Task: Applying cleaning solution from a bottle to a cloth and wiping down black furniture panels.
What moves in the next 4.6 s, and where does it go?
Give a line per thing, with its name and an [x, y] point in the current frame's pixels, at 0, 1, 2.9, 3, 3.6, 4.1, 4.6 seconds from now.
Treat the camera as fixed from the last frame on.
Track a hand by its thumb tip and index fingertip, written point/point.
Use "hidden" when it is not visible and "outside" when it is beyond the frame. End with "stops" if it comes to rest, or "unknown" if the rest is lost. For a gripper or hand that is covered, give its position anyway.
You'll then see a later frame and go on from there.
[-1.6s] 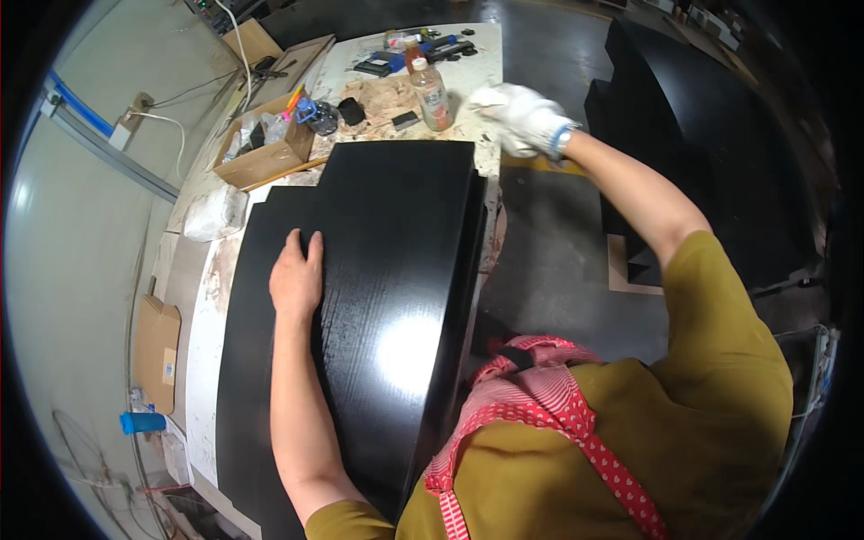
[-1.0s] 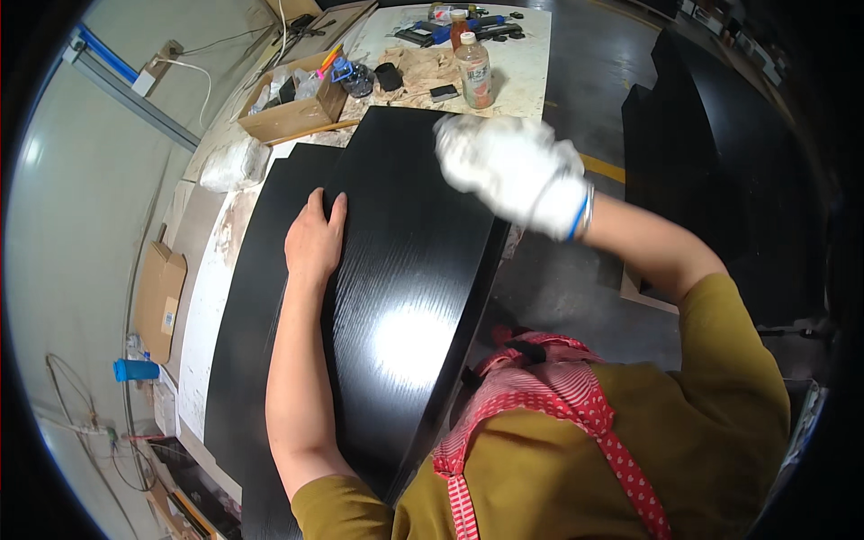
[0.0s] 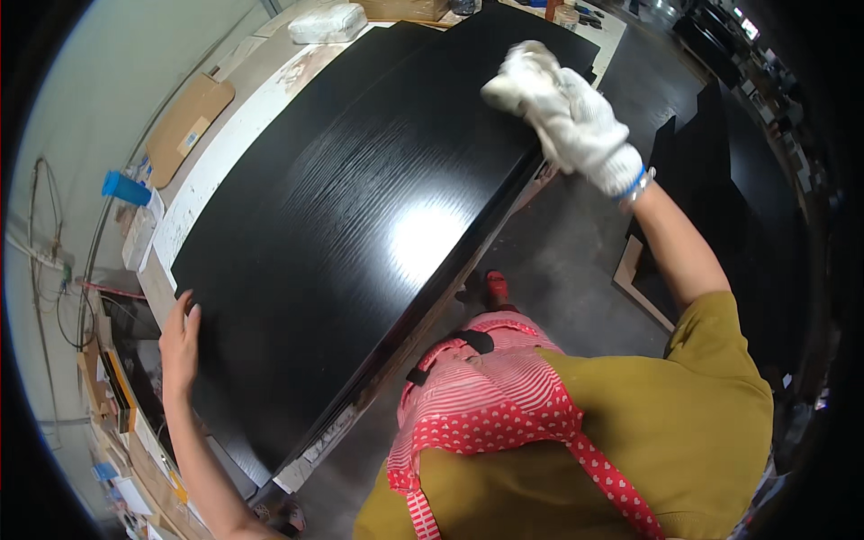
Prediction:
white wiping cloth: [524, 84] [252, 439] [184, 336] [187, 339] [222, 418] [173, 327] [284, 157]
black notched wood-grain panel: [378, 216] [349, 236] [344, 259] [343, 265] [319, 269] [321, 293] [294, 310]
left hand: [196, 310]/[191, 296] [192, 372]/[179, 356] [388, 340]/[358, 303] [390, 339]/[363, 302] [387, 330]/[356, 298] [395, 331]/[371, 305] [329, 381]/[280, 341]
right hand: [537, 94]/[510, 86] [285, 491]/[277, 494] [204, 404]/[194, 394] [184, 392]/[177, 372] [239, 428]/[227, 423] [174, 370]/[167, 367] [287, 181]/[290, 158]

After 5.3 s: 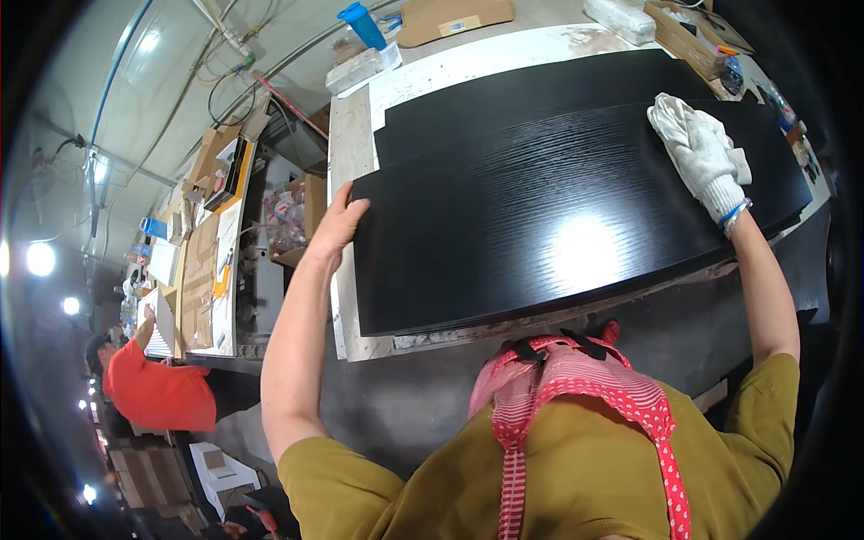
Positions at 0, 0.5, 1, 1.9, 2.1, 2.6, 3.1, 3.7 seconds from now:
white wiping cloth: [679, 128] [680, 126] [631, 166] [405, 133] [389, 148] [482, 139] [495, 131] [500, 129]
black notched wood-grain panel: [567, 202] [628, 184] stops
thin metal scraper blade: hidden hidden hidden [764, 171] [762, 168] [776, 204] [772, 214] [774, 214]
left hand: [366, 201]/[353, 186] [403, 218]/[372, 175] [588, 218]/[577, 134] [400, 197]/[373, 176] [380, 189]/[354, 194] [499, 160]/[456, 162] [510, 155]/[470, 157] [517, 153]/[468, 152]
right hand: [670, 130]/[670, 119] [670, 126]/[670, 109] [577, 222]/[578, 202] [779, 182]/[775, 182] [757, 176]/[757, 176] [775, 217]/[774, 218] [776, 235]/[784, 236] [777, 227]/[786, 235]

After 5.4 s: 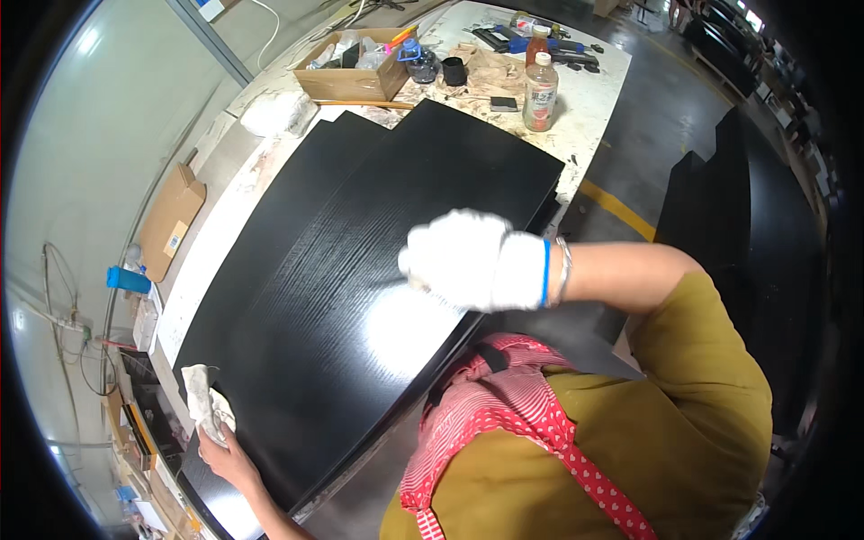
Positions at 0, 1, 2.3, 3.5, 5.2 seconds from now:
white wiping cloth: [208, 402] [218, 414] outside outside [328, 391]
thin metal scraper blade: hidden [391, 229] [184, 433] [200, 500] [541, 141]
left hand: [220, 430]/[198, 429] [234, 448]/[207, 436] outside outside [293, 394]/[299, 367]
right hand: [451, 192]/[445, 183] [453, 241]/[457, 234] [209, 434]/[215, 423] [230, 501]/[233, 495] [547, 155]/[548, 152]

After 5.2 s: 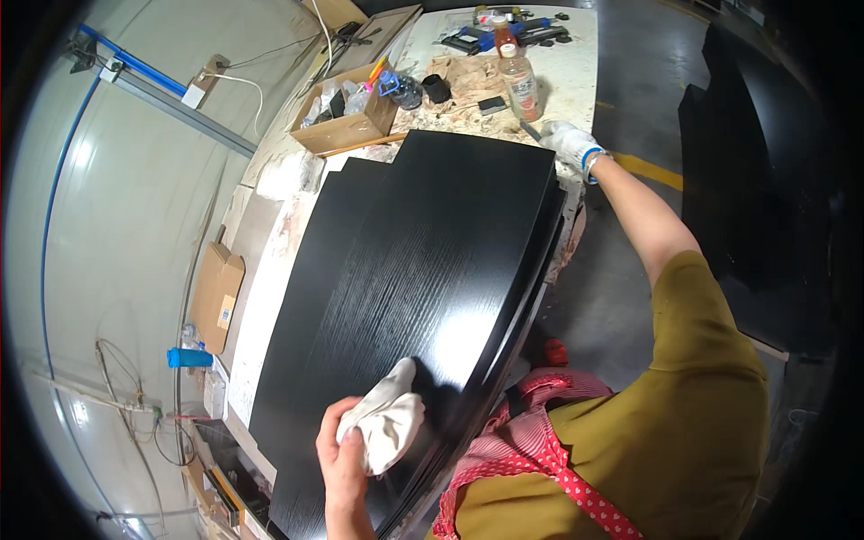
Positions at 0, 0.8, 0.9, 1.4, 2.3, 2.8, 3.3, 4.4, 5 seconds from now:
white wiping cloth: [386, 418] [331, 281] [359, 321] [469, 123] [505, 140] [516, 136] [533, 124] [520, 128] [526, 128]
black notched wood-grain panel: [412, 310] [427, 339] [424, 336] [373, 311] [292, 270] [336, 277] [331, 315] [322, 310] [314, 311]
black panel with drilled holes: hidden hidden hidden [459, 345] [399, 360] [408, 357] [439, 361] [435, 366] [449, 359]
thin metal scraper blade: [532, 131] [491, 147] [491, 147] hidden hidden hidden hidden hidden hidden
left hand: [354, 426]/[358, 403] [302, 368]/[298, 364] [309, 373]/[311, 377] [281, 359]/[290, 372] [210, 292]/[210, 304] [261, 282]/[262, 293] [371, 335]/[345, 288] [362, 333]/[365, 301] [376, 335]/[368, 299]
right hand: [543, 142]/[544, 139] [359, 310]/[347, 302] [359, 344]/[348, 333] [462, 131]/[457, 101] [504, 149]/[492, 114] [515, 142]/[497, 109] [531, 127]/[515, 94] [527, 135]/[508, 102] [525, 134]/[516, 99]

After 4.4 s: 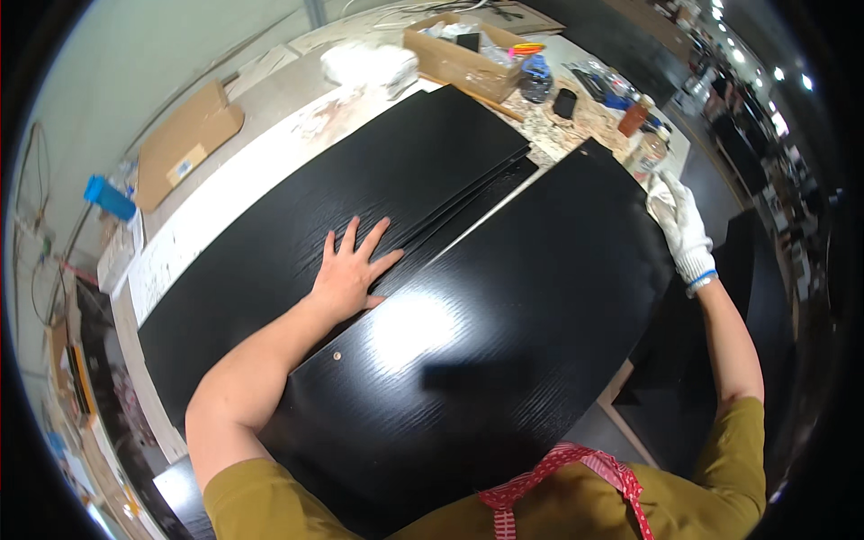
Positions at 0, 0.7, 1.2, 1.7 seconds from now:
white wiping cloth: [659, 200] [661, 203] [512, 241] [582, 155]
black notched wood-grain panel: [317, 229] [318, 226] [355, 216] [355, 216]
black panel with drilled holes: [452, 364] [463, 362] [495, 374] [490, 382]
left hand: [369, 285]/[399, 250] [384, 295]/[405, 251] [364, 300]/[350, 260] [365, 333]/[340, 300]
right hand: [660, 209]/[665, 176] [660, 207]/[667, 178] [540, 278]/[525, 260] [587, 186]/[585, 169]

